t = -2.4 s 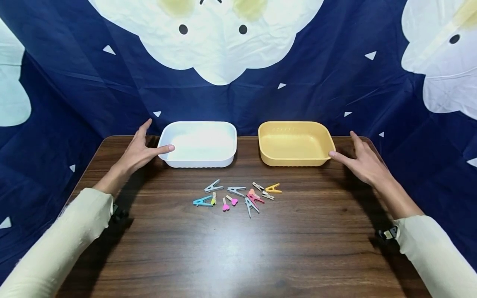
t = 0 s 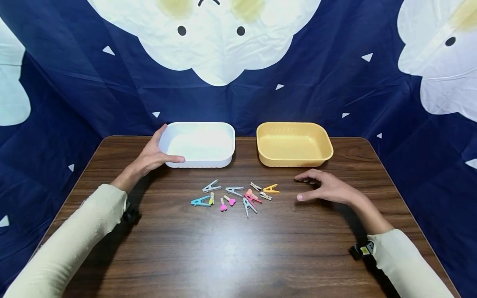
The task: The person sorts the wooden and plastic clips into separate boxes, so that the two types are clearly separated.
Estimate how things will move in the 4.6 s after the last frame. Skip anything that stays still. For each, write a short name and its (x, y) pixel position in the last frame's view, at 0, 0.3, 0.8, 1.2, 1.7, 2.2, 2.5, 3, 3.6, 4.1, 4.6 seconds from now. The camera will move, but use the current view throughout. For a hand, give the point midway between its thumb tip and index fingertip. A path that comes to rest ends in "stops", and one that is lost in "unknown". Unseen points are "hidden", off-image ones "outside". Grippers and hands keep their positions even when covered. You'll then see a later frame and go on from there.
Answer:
yellow plastic clip: (271, 189) (271, 189) (271, 189) (271, 189) (271, 189) (272, 189) (269, 185) (263, 181) (253, 178) (242, 173) (234, 169)
right hand: (291, 188) (288, 189) (280, 191) (275, 186) (270, 187) (269, 186) (267, 183) (260, 179) (251, 177) (239, 172) (232, 168)

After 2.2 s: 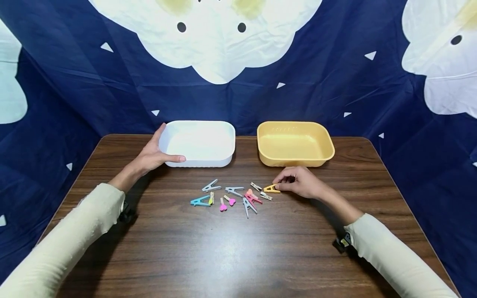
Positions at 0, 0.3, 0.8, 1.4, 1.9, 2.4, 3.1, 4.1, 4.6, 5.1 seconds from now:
yellow plastic clip: (272, 189) (270, 185) (263, 181) (253, 178) (242, 173) (234, 169) (226, 156) (211, 143) (203, 140) (197, 136)
right hand: (269, 187) (267, 183) (261, 179) (251, 176) (239, 172) (232, 167) (224, 153) (209, 141) (201, 138) (196, 135)

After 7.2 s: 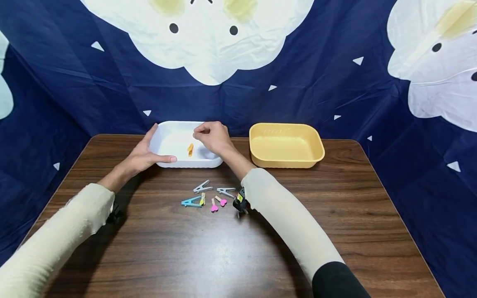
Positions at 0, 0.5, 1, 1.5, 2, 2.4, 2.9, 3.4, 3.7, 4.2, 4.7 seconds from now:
right hand: (186, 133) (187, 137) (191, 142) (196, 146) (202, 150) (208, 153) (213, 160) (221, 167) (225, 172) (230, 182) (239, 191)

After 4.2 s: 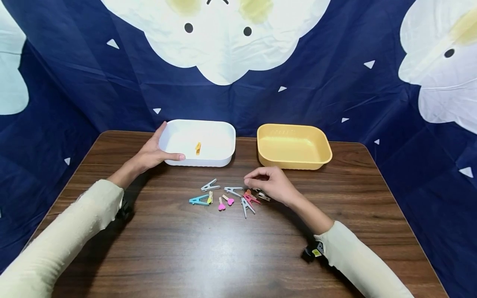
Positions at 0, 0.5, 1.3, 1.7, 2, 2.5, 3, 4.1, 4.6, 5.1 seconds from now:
pink-red plastic clip: (252, 199) (252, 199) (252, 199) (252, 199) (252, 198) (251, 198) (251, 200) (246, 191) (239, 182) (228, 171)
right hand: (239, 182) (248, 190) (253, 191) (254, 194) (253, 200) (252, 205) (252, 203) (247, 191) (239, 182) (230, 172)

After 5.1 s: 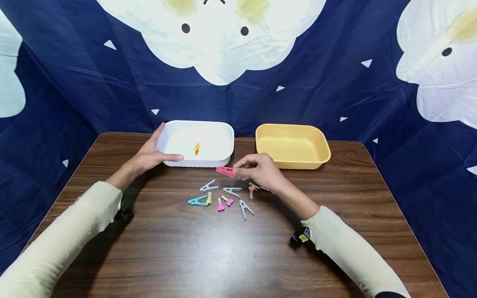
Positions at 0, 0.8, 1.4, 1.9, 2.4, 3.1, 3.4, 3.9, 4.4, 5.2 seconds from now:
pink-red plastic clip: (226, 171) (217, 154) (215, 148) (210, 142) (206, 138) (205, 130) (205, 129) (206, 130) (195, 139) (195, 139)
right hand: (228, 172) (218, 154) (216, 148) (211, 142) (207, 138) (206, 132) (205, 130) (203, 127) (203, 131) (202, 136)

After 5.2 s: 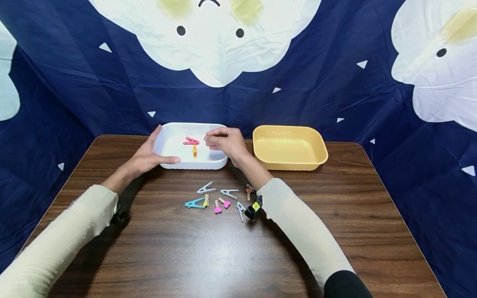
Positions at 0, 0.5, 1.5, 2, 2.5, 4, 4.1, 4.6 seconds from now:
right hand: (199, 137) (201, 142) (206, 154) (210, 161) (214, 170) (236, 197) (237, 198) (243, 208)

